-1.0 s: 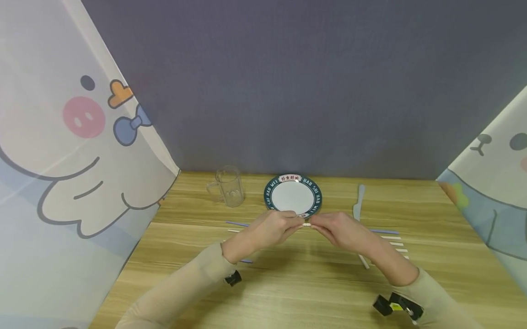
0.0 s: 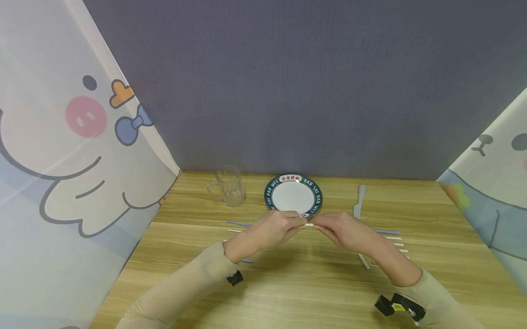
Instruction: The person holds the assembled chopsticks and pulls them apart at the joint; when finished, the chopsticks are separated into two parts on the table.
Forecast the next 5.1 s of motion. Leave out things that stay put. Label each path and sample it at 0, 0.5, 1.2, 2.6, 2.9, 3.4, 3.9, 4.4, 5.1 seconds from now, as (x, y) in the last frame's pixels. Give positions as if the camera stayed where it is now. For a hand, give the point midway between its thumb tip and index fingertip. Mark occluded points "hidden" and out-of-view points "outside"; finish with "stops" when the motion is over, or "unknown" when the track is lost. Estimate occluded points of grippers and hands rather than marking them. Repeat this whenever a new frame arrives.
white chopstick tip half: (299, 226) (300, 226) (300, 226) (271, 215) (267, 217) (247, 245) (241, 269) stops
white chopstick handle half: (315, 226) (316, 226) (317, 227) (359, 206) (367, 213) (388, 244) (392, 270) (394, 271) (399, 274)
left hand: (306, 231) (307, 231) (307, 232) (281, 216) (271, 220) (249, 251) (240, 275) (238, 275) (296, 237)
right hand: (315, 232) (316, 232) (316, 233) (351, 213) (366, 221) (389, 249) (395, 276) (397, 281) (380, 260)

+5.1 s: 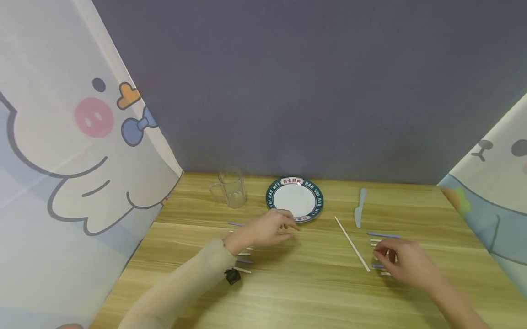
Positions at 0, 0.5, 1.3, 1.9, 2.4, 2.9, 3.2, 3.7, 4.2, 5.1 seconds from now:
white chopstick tip half: (344, 230) (344, 231) (345, 239) (322, 233) (302, 227) (299, 228) stops
white chopstick handle half: (361, 258) (358, 254) (355, 253) (340, 239) (318, 229) stops
left hand: (297, 238) (341, 231) (347, 244) (326, 240) (308, 234) (304, 235) (304, 238) stops
right hand: (381, 262) (364, 260) (358, 260) (342, 245) (316, 238) (312, 238) (316, 239) stops

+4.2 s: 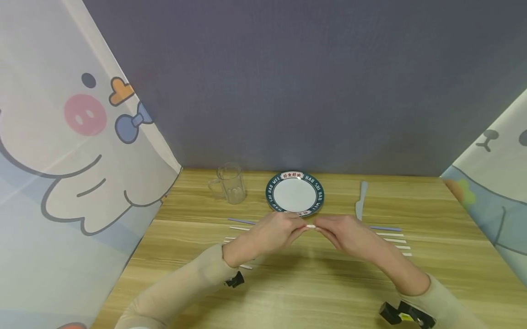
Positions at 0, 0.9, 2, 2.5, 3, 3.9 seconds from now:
white chopstick tip half: (301, 227) (300, 229) (302, 229) (269, 209) (252, 228) (241, 268)
white chopstick handle half: (318, 227) (317, 229) (319, 229) (374, 201) (390, 228) (396, 273)
left hand: (308, 234) (305, 237) (309, 236) (272, 217) (255, 231) (239, 275)
right hand: (319, 236) (319, 238) (320, 237) (372, 213) (392, 233) (399, 283)

